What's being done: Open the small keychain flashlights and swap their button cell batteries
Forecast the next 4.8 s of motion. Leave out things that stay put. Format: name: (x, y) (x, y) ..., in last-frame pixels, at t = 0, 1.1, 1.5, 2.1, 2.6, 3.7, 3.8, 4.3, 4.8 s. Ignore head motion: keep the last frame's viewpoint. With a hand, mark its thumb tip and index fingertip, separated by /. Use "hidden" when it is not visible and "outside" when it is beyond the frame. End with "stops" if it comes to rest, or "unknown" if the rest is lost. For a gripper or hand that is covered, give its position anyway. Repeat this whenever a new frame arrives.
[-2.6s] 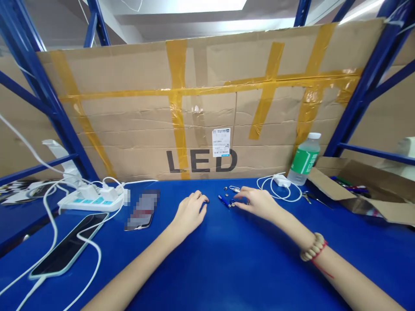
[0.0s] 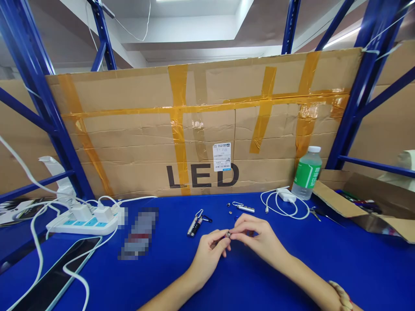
left hand: (232, 236)/(238, 241) (225, 230)/(227, 239) (226, 237)/(228, 239) (230, 236)/(232, 240) (232, 238)/(234, 247) (229, 230)/(231, 242) (229, 230)/(231, 242) (228, 235)/(230, 239) (230, 239)/(233, 239)
right hand: (230, 234)/(228, 236) (231, 231)/(225, 221) (232, 235)/(226, 234) (234, 225)/(231, 227) (229, 236)/(226, 238) (254, 226)/(249, 221) (253, 224)/(248, 223) (249, 226)/(248, 226) (232, 232)/(228, 232)

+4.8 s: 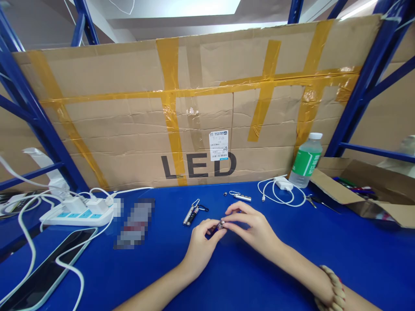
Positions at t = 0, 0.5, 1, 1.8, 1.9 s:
right hand: (227, 221)/(223, 222) (237, 210)/(232, 208) (253, 211)/(252, 210) (240, 211)/(239, 209) (240, 213)/(238, 211)

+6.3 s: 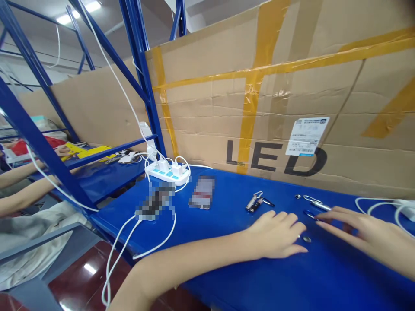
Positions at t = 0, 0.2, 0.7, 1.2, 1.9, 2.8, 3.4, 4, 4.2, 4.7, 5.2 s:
blue keychain flashlight body: (296, 237) (290, 233) (296, 225) (292, 227) (299, 235) (296, 238) (298, 241) (294, 228) (292, 227) (291, 226) (291, 223)
silver button cell battery: (307, 239) (307, 239) (307, 239) (301, 233) (302, 237) (304, 239) (304, 236) (308, 222) (305, 226) hidden hidden
left hand: (313, 254)/(301, 231) (294, 237)/(289, 228) (293, 228)/(298, 226) (296, 231)/(301, 228) (308, 244)/(306, 240) (305, 244)/(304, 238) (306, 247)/(304, 241) (301, 232)/(299, 230) (299, 231)/(300, 228) (298, 229)/(299, 226) (297, 226)/(298, 224)
right hand: (319, 228)/(315, 221) (316, 235)/(309, 228) (314, 243)/(305, 232) (304, 240)/(301, 238) (305, 242)/(305, 238) (305, 237)/(310, 238) (307, 234)/(307, 236) (315, 224)/(307, 223) (311, 229)/(304, 231) (310, 233)/(300, 231) (310, 229)/(305, 218)

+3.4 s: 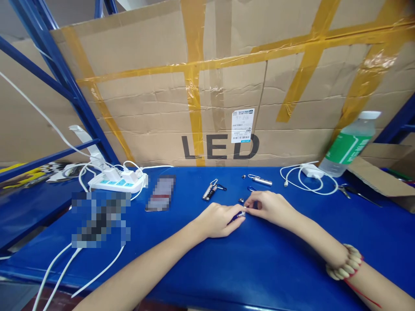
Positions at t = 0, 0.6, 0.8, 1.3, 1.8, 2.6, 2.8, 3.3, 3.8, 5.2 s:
blue keychain flashlight body: (238, 216) (234, 206) (233, 206) (233, 205) (233, 203) (235, 206) (235, 206) (234, 207) (237, 208) (238, 209)
silver button cell battery: (244, 210) (241, 199) (238, 203) hidden hidden hidden hidden hidden hidden hidden
left hand: (242, 219)/(242, 215) (238, 209)/(239, 207) (237, 207)/(239, 205) (236, 206)/(239, 203) (236, 204)/(238, 202) (239, 207)/(239, 205) (239, 208)/(240, 205) (240, 208)/(241, 206) stops
right hand: (246, 207)/(247, 209) (243, 199)/(241, 200) (240, 204)/(239, 207) (242, 208)/(238, 207) (247, 203)/(244, 195) (245, 204)/(237, 201) (247, 204)/(238, 201) (251, 196)/(243, 192) (242, 200)/(240, 202) (241, 214)/(246, 210)

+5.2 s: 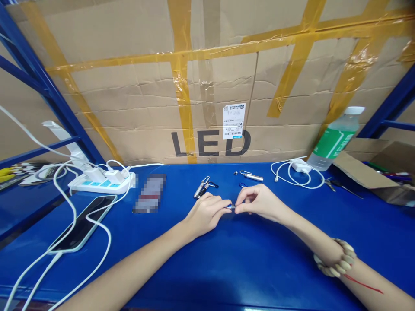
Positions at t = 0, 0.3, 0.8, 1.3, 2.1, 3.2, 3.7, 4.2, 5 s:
left hand: (231, 208)/(232, 207) (231, 212)/(232, 212) (227, 212)/(231, 211) (224, 205)/(231, 203) (223, 203)/(229, 203) (223, 208)/(222, 214) (225, 209)/(223, 219) (227, 210)/(235, 205) (224, 204)/(228, 204)
right hand: (232, 212)/(237, 208) (231, 215)/(236, 217) (229, 210)/(240, 225) (226, 202)/(232, 214) (231, 204)/(229, 203) (223, 211)/(234, 215) (226, 214)/(237, 218) (226, 209)/(237, 215) (232, 205)/(230, 201)

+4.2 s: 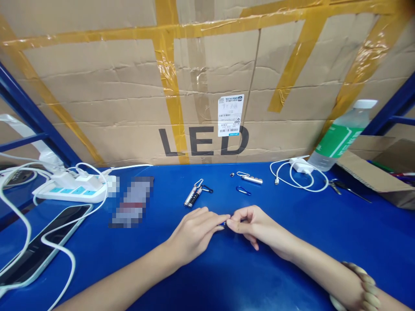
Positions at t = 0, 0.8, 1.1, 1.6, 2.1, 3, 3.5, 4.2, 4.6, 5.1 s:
left hand: (222, 225)/(232, 218) (218, 218)/(223, 216) (219, 219)/(225, 219) (220, 221)/(225, 223) (221, 222)/(226, 224) (220, 222)/(226, 225) (220, 218)/(226, 222) (221, 217)/(225, 219) (222, 218)/(224, 219) (223, 223)/(224, 229)
right hand: (221, 225)/(234, 231) (228, 220)/(226, 213) (230, 219)/(226, 215) (225, 221)/(226, 221) (226, 222)/(231, 227) (222, 226)/(237, 230) (230, 221)/(227, 218) (231, 218)/(226, 217) (230, 218)/(226, 218) (225, 224)/(230, 229)

